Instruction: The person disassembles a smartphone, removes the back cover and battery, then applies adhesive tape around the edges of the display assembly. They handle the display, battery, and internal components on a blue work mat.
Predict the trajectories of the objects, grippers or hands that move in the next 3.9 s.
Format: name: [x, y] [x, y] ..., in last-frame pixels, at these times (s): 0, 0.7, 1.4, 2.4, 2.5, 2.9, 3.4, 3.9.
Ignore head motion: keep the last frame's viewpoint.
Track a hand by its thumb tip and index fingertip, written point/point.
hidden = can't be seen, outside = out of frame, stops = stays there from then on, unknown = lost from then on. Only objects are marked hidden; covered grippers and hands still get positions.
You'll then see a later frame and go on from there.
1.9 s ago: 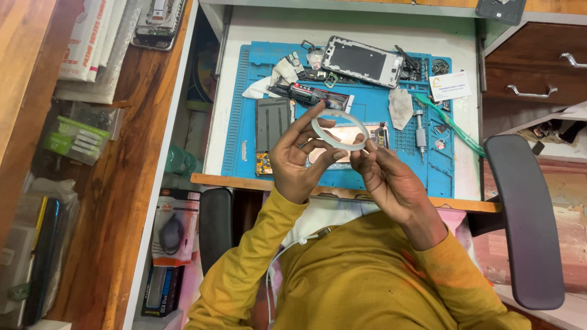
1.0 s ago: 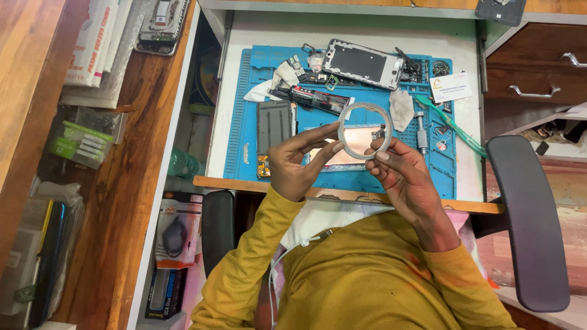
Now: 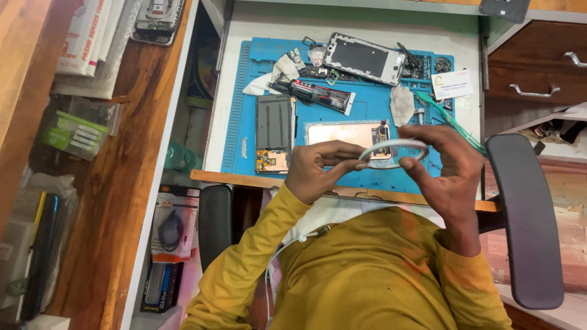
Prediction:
thin adhesive tape roll: [393, 153] [389, 175] [400, 170] stops
left hand: [359, 163]/[363, 150] [362, 177]/[361, 168] [307, 137]/[306, 126] [321, 141]/[308, 133] [331, 146]/[319, 140] [338, 155]/[325, 154] [216, 83]/[212, 88] [70, 26]/[32, 25]
right hand: [399, 156]/[407, 132] [382, 177]/[379, 163] [392, 167]/[390, 155] [391, 166]/[389, 154] [396, 165]/[394, 152] [394, 169]/[390, 157] [394, 165]/[390, 153] [393, 166]/[390, 152]

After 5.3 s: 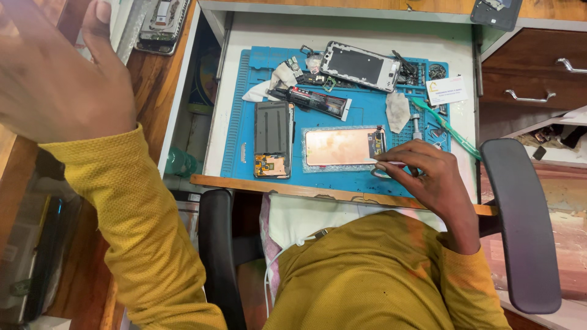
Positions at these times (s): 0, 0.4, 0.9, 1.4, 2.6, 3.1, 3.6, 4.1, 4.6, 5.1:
thin adhesive tape roll: [393, 171] [390, 172] [372, 163] [349, 154] [342, 150] [343, 149] [343, 148] [343, 148] [352, 135] [368, 145]
left hand: [101, 43]/[25, 25] [298, 123]/[285, 97] [297, 139]/[297, 130] [297, 142]/[301, 134] [307, 149]/[302, 137] [307, 150]/[302, 139] [308, 151]/[303, 140] [314, 157]/[309, 137] stops
right hand: [384, 167]/[381, 157] [382, 168]/[379, 157] [358, 154]/[356, 145] [329, 144]/[329, 134] [321, 142]/[320, 134] [322, 140]/[321, 134] [323, 140]/[322, 135] [322, 141]/[323, 135] [331, 135]/[322, 122] [351, 142]/[346, 134]

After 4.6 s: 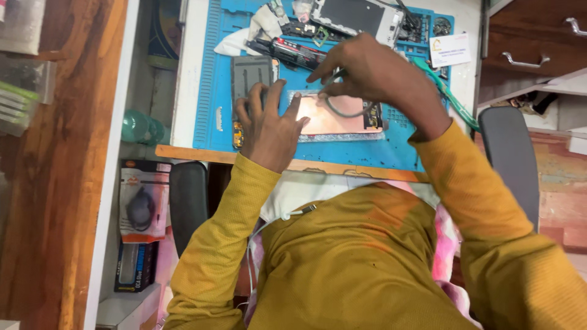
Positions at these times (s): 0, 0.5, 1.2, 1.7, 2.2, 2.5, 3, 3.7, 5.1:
thin adhesive tape roll: [348, 94] [364, 107] [359, 115] [358, 120] [358, 120] [359, 120] [359, 120] [372, 122] [382, 126]
right hand: [323, 94]/[313, 78] [346, 103]/[340, 93] [344, 109]/[329, 100] [343, 113]/[328, 104] [346, 111]/[327, 104] [345, 116]/[327, 104] [345, 114]/[327, 102] [344, 118]/[338, 104] [351, 120]/[341, 104]

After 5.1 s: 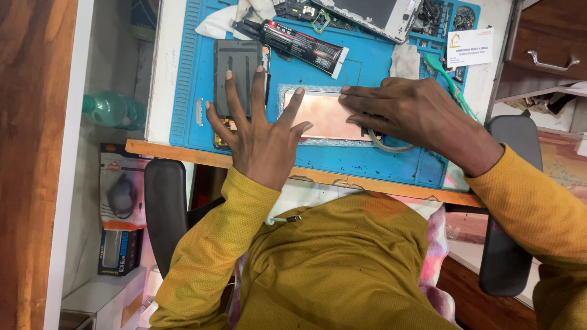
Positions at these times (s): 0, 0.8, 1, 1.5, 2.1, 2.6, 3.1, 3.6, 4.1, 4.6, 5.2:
thin adhesive tape roll: [392, 132] [395, 134] [408, 117] [408, 125] [408, 125] [408, 125] [410, 126] [413, 126] [413, 129] [418, 130] [419, 129]
left hand: [307, 127]/[302, 95] [344, 141]/[331, 91] [341, 141]/[328, 94] [342, 140]/[328, 92] [342, 139]/[327, 93] [342, 138]/[328, 92] [352, 139]/[350, 97] [345, 136]/[334, 96] [343, 134]/[332, 94] [373, 109]/[358, 103] [374, 100]/[361, 112]
right hand: [356, 121]/[348, 101] [359, 123]/[352, 102] [374, 111]/[369, 87] [382, 121]/[371, 103] [384, 120]/[368, 102] [384, 119]/[369, 101] [380, 122]/[369, 103] [384, 120]/[372, 105] [389, 122]/[374, 105] [399, 103]/[400, 89] [398, 107]/[401, 96]

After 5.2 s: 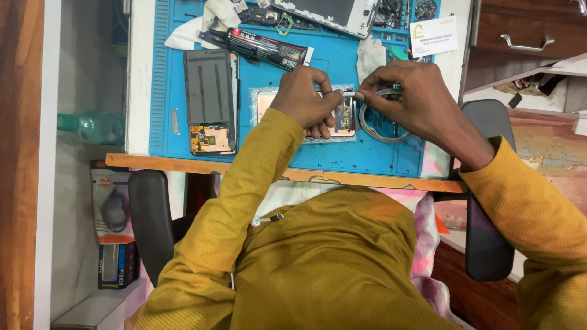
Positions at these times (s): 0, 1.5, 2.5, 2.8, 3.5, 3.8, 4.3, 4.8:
thin adhesive tape roll: [387, 116] [404, 122] [394, 131] [402, 130] [407, 131] stops
copper-backed phone display panel: [306, 114] [306, 114] [307, 110] [312, 92] [317, 109] [319, 106] [304, 106] [304, 106]
left hand: [340, 94]/[330, 106] [352, 89]/[339, 100] [334, 123]/[327, 81] [333, 97]/[339, 59] [295, 110]/[277, 63] [299, 115]/[278, 66] [280, 115]/[260, 72] [311, 153]/[308, 85]
right hand: [364, 97]/[367, 87] [386, 108]/[385, 90] [386, 124]/[377, 101] [395, 120]/[390, 94] stops

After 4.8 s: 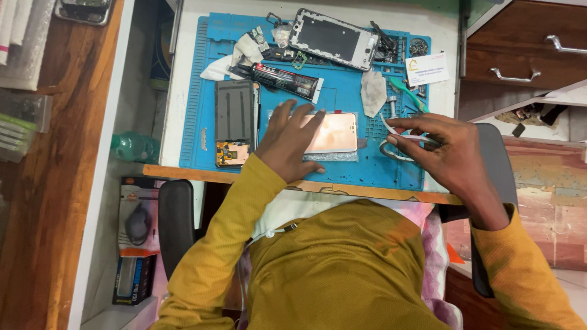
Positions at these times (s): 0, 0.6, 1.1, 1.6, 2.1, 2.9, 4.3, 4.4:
thin adhesive tape roll: [406, 148] [396, 163] [364, 159] [353, 146] [333, 137] [325, 132] stops
copper-backed phone display panel: [315, 133] [324, 132] stops
left hand: [322, 172]/[320, 113] [354, 168]/[350, 122] [335, 166]/[332, 151] [291, 132]/[284, 122] [280, 135]/[276, 125] stops
right hand: [391, 139]/[389, 120] [383, 164]/[374, 146] [354, 164]/[345, 152] [337, 138]/[329, 127] [308, 123]/[306, 114] [301, 119]/[297, 110] [303, 121]/[301, 113] [303, 122]/[301, 114]

